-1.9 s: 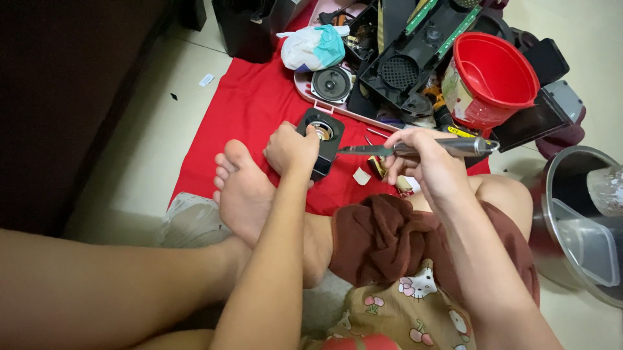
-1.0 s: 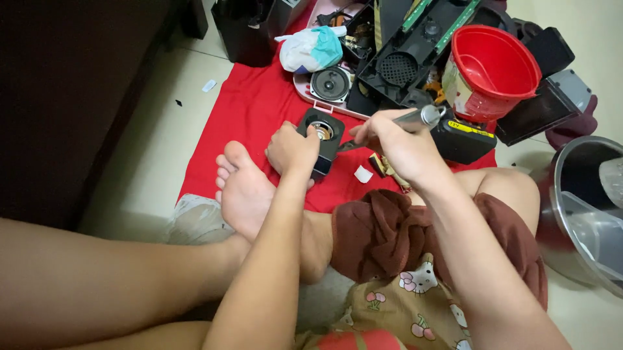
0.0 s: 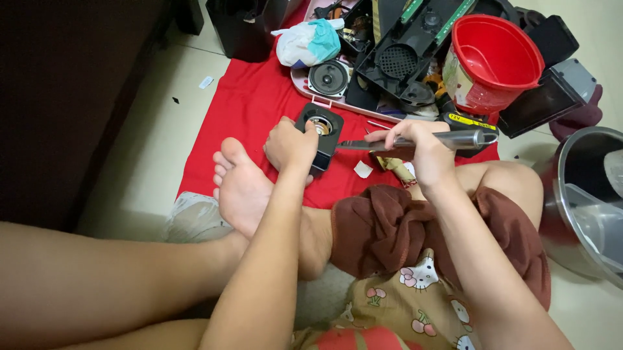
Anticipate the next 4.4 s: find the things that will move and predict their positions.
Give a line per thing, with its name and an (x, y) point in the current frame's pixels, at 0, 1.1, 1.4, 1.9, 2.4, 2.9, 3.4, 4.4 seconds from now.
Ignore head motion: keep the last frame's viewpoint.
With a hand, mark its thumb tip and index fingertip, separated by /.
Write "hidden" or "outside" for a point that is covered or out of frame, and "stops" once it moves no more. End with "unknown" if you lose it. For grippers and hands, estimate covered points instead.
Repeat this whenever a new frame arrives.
steel-handled knife: (414, 142) (395, 150) (403, 142) (385, 150) (414, 141) (416, 150) (409, 136) (400, 140)
right hand: (402, 131)/(387, 145) (376, 143)/(366, 159) (386, 132)/(378, 150) (369, 140)/(360, 157) (400, 127)/(391, 147) (425, 134)/(410, 150) (399, 125)/(390, 143) (386, 130)/(377, 148)

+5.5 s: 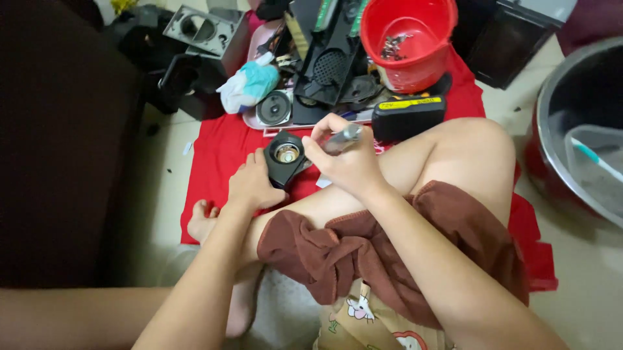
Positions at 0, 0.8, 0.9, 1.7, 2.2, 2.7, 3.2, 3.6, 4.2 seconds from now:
small black box speaker: (285, 159) (281, 165) (282, 165) (280, 169) (276, 173) (247, 187) (260, 179) (262, 174) (250, 183)
steel-handled knife: (329, 149) (325, 151) (326, 149) (339, 134) (300, 139) (247, 205) (308, 201) (325, 184) (297, 198)
left hand: (277, 194)/(259, 152) (278, 200)/(260, 153) (279, 199)/(262, 154) (276, 198)/(265, 154) (283, 190)/(262, 157) (269, 204)/(240, 170) (277, 206)/(258, 155) (279, 202)/(248, 162) (269, 206)/(245, 168)
right hand: (307, 142)/(312, 145) (312, 128)/(311, 148) (313, 126)/(313, 146) (329, 110)/(324, 133) (291, 109)/(288, 131) (239, 186)/(240, 187) (296, 193)/(302, 188) (311, 178)/(313, 171) (286, 188)/(282, 182)

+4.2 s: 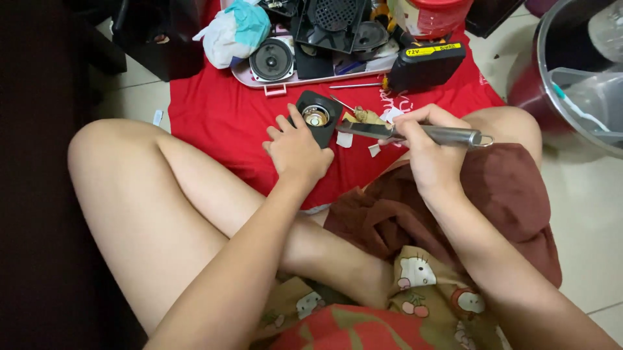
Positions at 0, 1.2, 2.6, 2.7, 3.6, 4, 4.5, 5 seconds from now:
small black box speaker: (312, 122) (308, 160) stops
steel-handled knife: (409, 133) (393, 124) (395, 118) (391, 119) (397, 115) stops
left hand: (320, 151)/(289, 107) (255, 191)/(266, 128) (169, 115)/(170, 94) (194, 117)/(202, 94) (147, 138)/(162, 108) (154, 126)/(159, 97) (142, 147)/(149, 112) (110, 152)/(106, 115)
right hand: (395, 123)/(391, 117) (381, 121)/(376, 122) (377, 120)/(371, 122) (373, 121)/(370, 122) (383, 121)/(377, 123) (381, 120)/(373, 123) (381, 121)/(375, 125) (383, 116)/(382, 122)

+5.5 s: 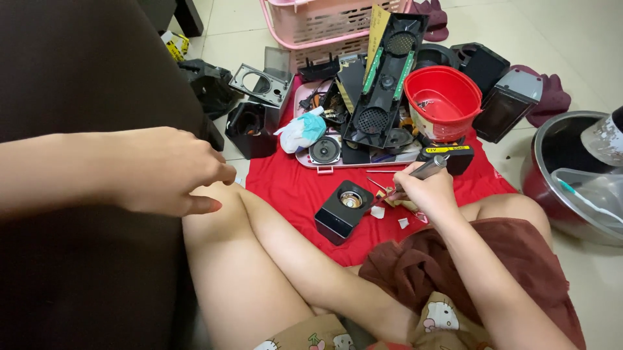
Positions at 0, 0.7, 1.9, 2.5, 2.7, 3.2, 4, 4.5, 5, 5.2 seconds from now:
left hand: (208, 207)/(215, 185) (223, 216)/(222, 192) (202, 227)/(208, 205) (255, 215)/(255, 196) (262, 221)/(261, 204) (256, 259)/(248, 246) (247, 234)/(242, 222) (240, 178)/(243, 168) (246, 175)/(246, 166) (248, 183)/(253, 169)
right hand: (401, 179)/(399, 183) (403, 178)/(400, 183) (402, 177)/(401, 183) (398, 181)/(396, 182) (396, 183)/(393, 185) (397, 181)/(397, 184) (392, 175)/(392, 178) (397, 173)/(397, 177) (387, 172)/(388, 177) (388, 173)/(389, 178)

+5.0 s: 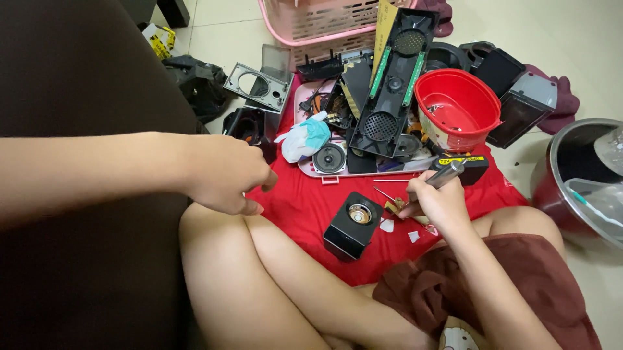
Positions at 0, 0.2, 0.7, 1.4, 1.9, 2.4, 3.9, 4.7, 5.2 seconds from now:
steel-handled knife: (424, 189) (424, 189) (423, 194) (419, 195) (423, 194) (419, 206) (401, 218) (398, 224) (417, 229)
left hand: (259, 205)/(257, 190) (261, 213)/(263, 192) (268, 219)/(269, 202) (248, 200)/(248, 187) (247, 191)/(247, 179) (269, 229)/(264, 211) (356, 253)/(325, 210) stops
right hand: (410, 189)/(410, 195) (411, 190)/(412, 196) (410, 193)/(409, 198) (407, 195)/(403, 199) (411, 195)/(406, 197) (407, 202)/(402, 205) (407, 204)/(408, 199) (389, 228)/(390, 225) (407, 219)/(410, 225)

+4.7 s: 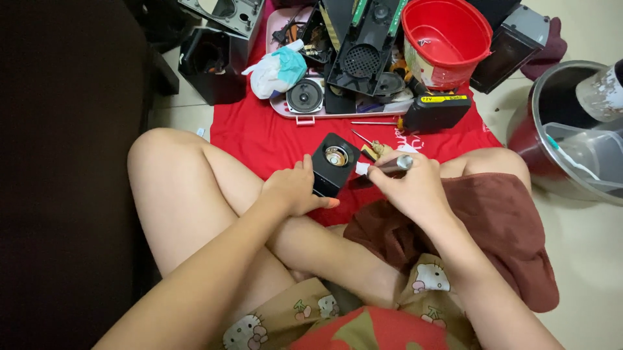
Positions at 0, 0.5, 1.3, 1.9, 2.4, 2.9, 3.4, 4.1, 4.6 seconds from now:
small black box speaker: (332, 165) (332, 167) (332, 166) (326, 169) (327, 168) (329, 167) (332, 169) (345, 186) (345, 186)
steel-handled knife: (383, 168) (403, 170) (413, 163) (396, 166) (406, 159) (404, 155) (408, 154) (416, 155) (414, 156)
left hand: (335, 202)/(304, 158) (334, 204)/(303, 160) (336, 205)/(303, 160) (332, 207)/(298, 165) (334, 202)/(300, 166) (336, 200)/(298, 176) (325, 211)/(299, 168) (227, 234)/(211, 198) (227, 237)/(207, 204)
right hand: (373, 173)/(374, 170) (393, 160)/(395, 167) (418, 150)/(421, 164) (389, 159)/(395, 170) (407, 149)/(410, 157) (415, 142)/(421, 147) (410, 153)/(412, 145) (420, 148)/(426, 146) (425, 146)/(429, 144)

